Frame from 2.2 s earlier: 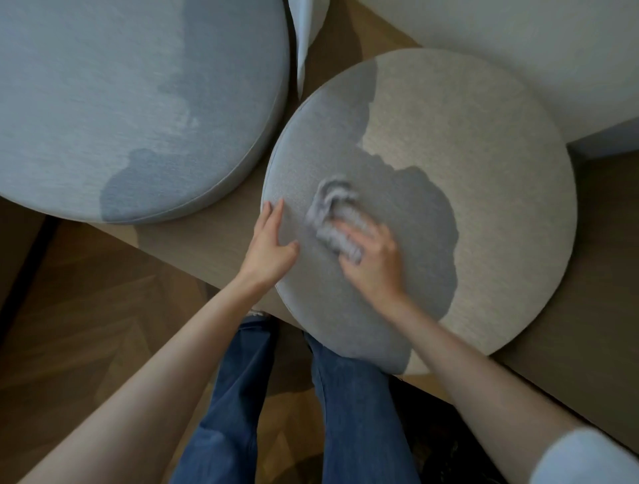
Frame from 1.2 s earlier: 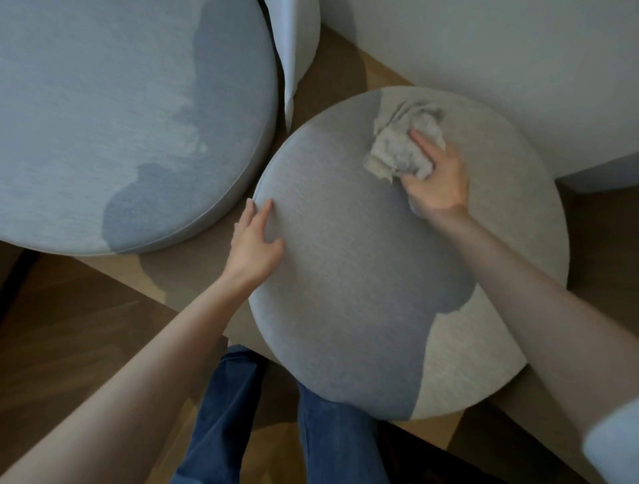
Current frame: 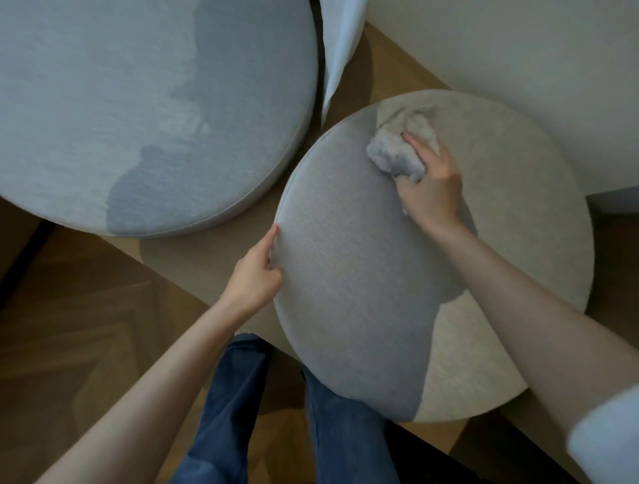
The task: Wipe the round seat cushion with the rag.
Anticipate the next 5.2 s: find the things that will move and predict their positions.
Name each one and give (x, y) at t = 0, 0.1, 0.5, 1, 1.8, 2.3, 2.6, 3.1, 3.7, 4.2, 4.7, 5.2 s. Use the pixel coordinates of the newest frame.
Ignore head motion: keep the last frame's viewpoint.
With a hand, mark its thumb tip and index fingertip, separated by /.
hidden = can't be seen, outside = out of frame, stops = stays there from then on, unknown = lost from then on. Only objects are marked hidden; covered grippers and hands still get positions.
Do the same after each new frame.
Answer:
gray fluffy rag: (401, 146) (368, 160) (353, 248) (339, 309) (422, 284) (425, 318) (582, 212) (427, 342) (340, 322) (387, 322) (434, 408) (396, 400)
left hand: (275, 268)/(276, 217) (271, 276)/(270, 224) (264, 289)/(281, 241) (288, 283)/(316, 242) (355, 251)/(382, 216) (380, 259)/(416, 225) (393, 264)/(419, 221) (385, 268)/(425, 229) (365, 278)/(405, 252) (364, 277)/(402, 249) (359, 274)/(402, 251) (359, 277)/(405, 260)
right hand: (407, 176)/(409, 136) (376, 194)/(370, 152) (374, 272)/(357, 244) (359, 336)/(341, 313) (438, 304)/(425, 282) (436, 352)/(428, 323) (576, 239)/(587, 209) (424, 375)/(430, 346) (317, 355)/(336, 329) (349, 336)/(386, 325) (404, 400)/(438, 408) (373, 404)/(404, 407)

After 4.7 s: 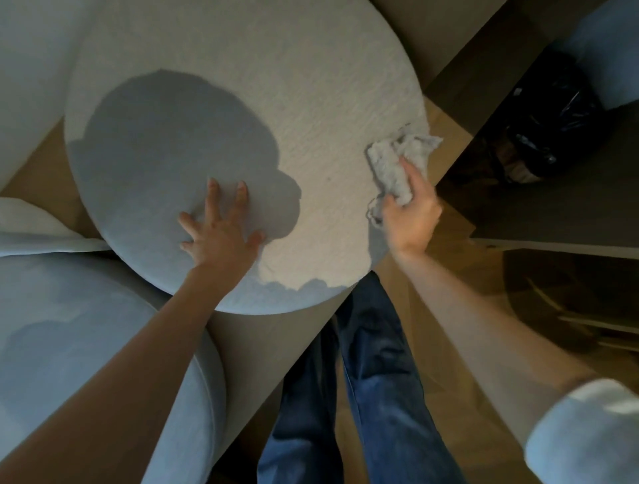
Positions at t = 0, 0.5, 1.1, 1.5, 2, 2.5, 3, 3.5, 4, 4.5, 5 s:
gray fluffy rag: (398, 168) (379, 211) (308, 279) (428, 91) (409, 165) (445, 107) (423, 157) (422, 167) (385, 257) (258, 330) (243, 355)
left hand: (261, 229)/(240, 183) (264, 229)/(248, 181) (290, 233)/(276, 182) (334, 190)/(322, 142) (337, 192)/(328, 131) (359, 164)/(340, 113) (371, 154)/(346, 111) (326, 227)/(317, 192) (239, 316)/(232, 284) (195, 401)/(165, 373) (173, 458)/(161, 422)
right hand: (388, 197)/(400, 163) (379, 235)/(387, 204) (304, 308)/(311, 276) (415, 127)/(432, 90) (395, 195)/(416, 160) (439, 133)/(452, 98) (420, 185)/(416, 154) (409, 207)/(417, 166) (379, 281)/(380, 247) (277, 350)/(256, 319) (274, 371)/(243, 351)

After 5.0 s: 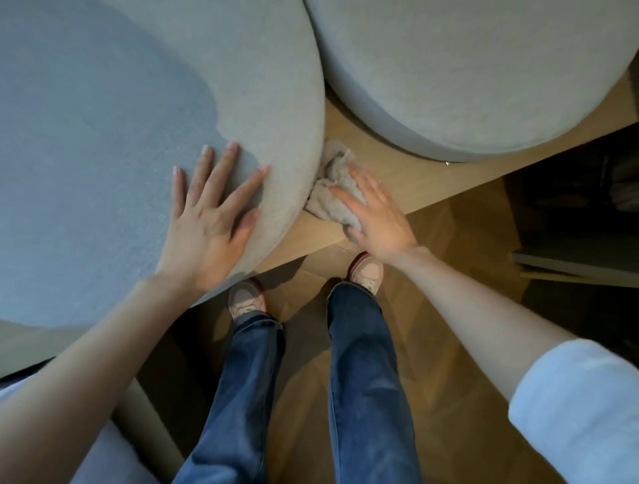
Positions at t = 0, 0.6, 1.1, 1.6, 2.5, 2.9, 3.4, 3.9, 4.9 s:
gray fluffy rag: (332, 187) (288, 263) (195, 209) (193, 165) outside outside outside outside outside
left hand: (255, 209)/(261, 166) (215, 249)/(222, 203) (61, 298)/outside (88, 267)/outside (70, 131)/outside (67, 76)/outside (72, 38)/outside (72, 36)/outside (151, 152)/(76, 103)
right hand: (350, 224)/(338, 181) (290, 289)/(280, 250) (237, 246)/(196, 188) (231, 204)/(183, 151) (60, 43)/outside outside outside outside outside

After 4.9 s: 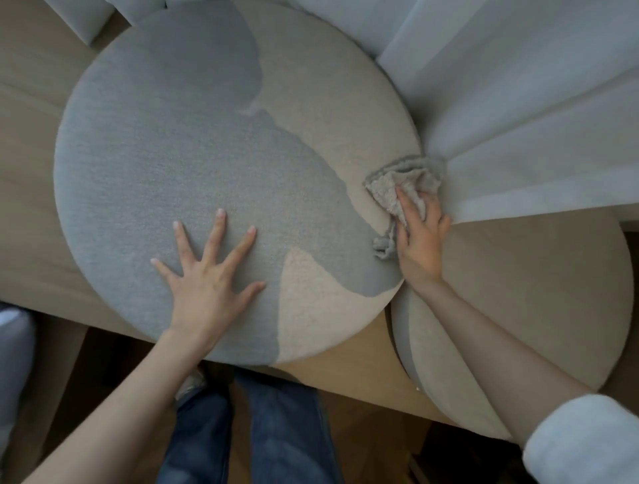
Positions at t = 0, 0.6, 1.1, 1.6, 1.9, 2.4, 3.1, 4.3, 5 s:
gray fluffy rag: (402, 193) (380, 260) (340, 303) (331, 249) (279, 299) (332, 74) (305, 28) (208, 13) (75, 98)
left hand: (265, 282)/(251, 226) (238, 282)/(221, 229) (202, 320)/(177, 266) (197, 330)/(167, 274) (195, 318)/(168, 264) (194, 185)/(147, 124) (166, 173)/(104, 121) (143, 215)/(74, 157) (124, 244)/(50, 205)
right hand: (402, 221)/(397, 187) (377, 275)/(383, 243) (318, 326)/(329, 293) (315, 281)/(323, 245) (288, 331)/(274, 296) (326, 105)/(339, 55) (294, 58)/(302, 14) (222, 37)/(208, 3) (98, 122)/(65, 105)

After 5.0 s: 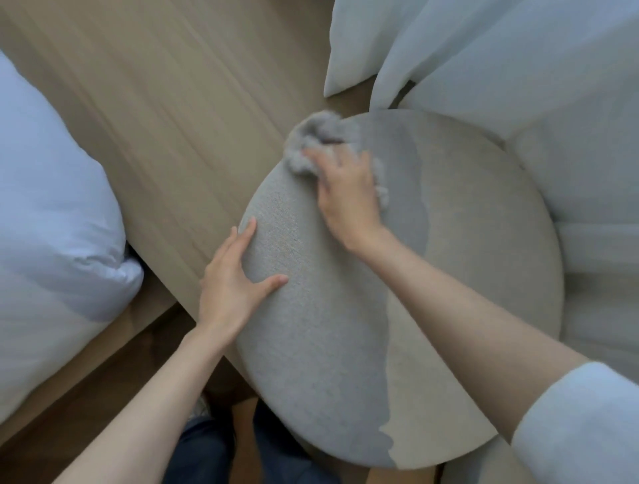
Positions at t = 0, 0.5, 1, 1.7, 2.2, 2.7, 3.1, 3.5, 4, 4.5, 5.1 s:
gray fluffy rag: (323, 147) (349, 137) (323, 142) (250, 257) (293, 316) (430, 424) (388, 402) (435, 340) (447, 264) (394, 223) (321, 253)
left hand: (289, 276)/(252, 214) (263, 293)/(229, 240) (260, 296)/(223, 255) (243, 366)/(229, 307) (238, 402)/(237, 342) (284, 442)/(253, 376) (296, 422)/(251, 374) (312, 376)/(241, 353) (288, 350)/(227, 329) (270, 355)/(231, 323) (251, 385)/(237, 343)
right hand: (329, 171)/(310, 146) (340, 159)/(345, 140) (338, 170)/(323, 147) (274, 292)/(246, 276) (307, 353)/(289, 325) (434, 460)/(435, 429) (410, 440)/(387, 412) (428, 380)/(422, 341) (447, 294)/(446, 256) (405, 257)/(394, 221) (332, 279)/(320, 245)

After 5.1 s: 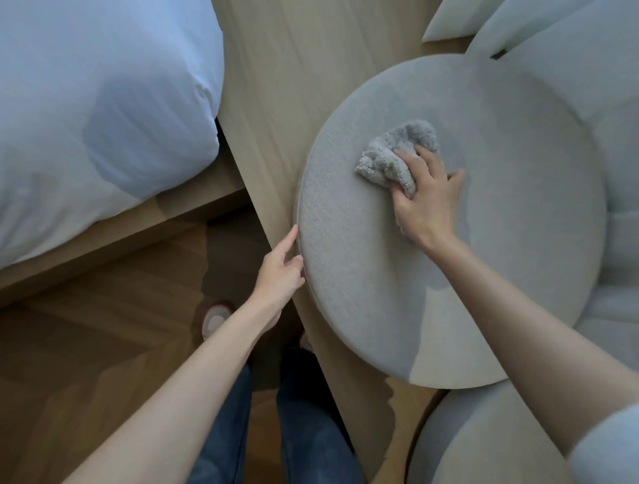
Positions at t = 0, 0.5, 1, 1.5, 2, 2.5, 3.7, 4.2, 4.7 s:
gray fluffy rag: (396, 157) (355, 230) (317, 30) (267, 116) (264, 210) (319, 349) (405, 394) outside outside
left hand: (301, 255)/(295, 220) (281, 240)/(288, 206) (182, 59)/(199, 23) (186, 50)/(195, 43) (217, 195)/(251, 169) (281, 338)/(315, 320) (310, 385)/(343, 363) (340, 430)/(370, 410) (338, 439)/(370, 419)
right hand: (399, 183)/(396, 150) (352, 253)/(352, 232) (312, 54)/(323, 26) (248, 145)/(251, 105) (264, 243)/(257, 200) (318, 377)/(323, 340) (388, 409)/(412, 381) outside outside

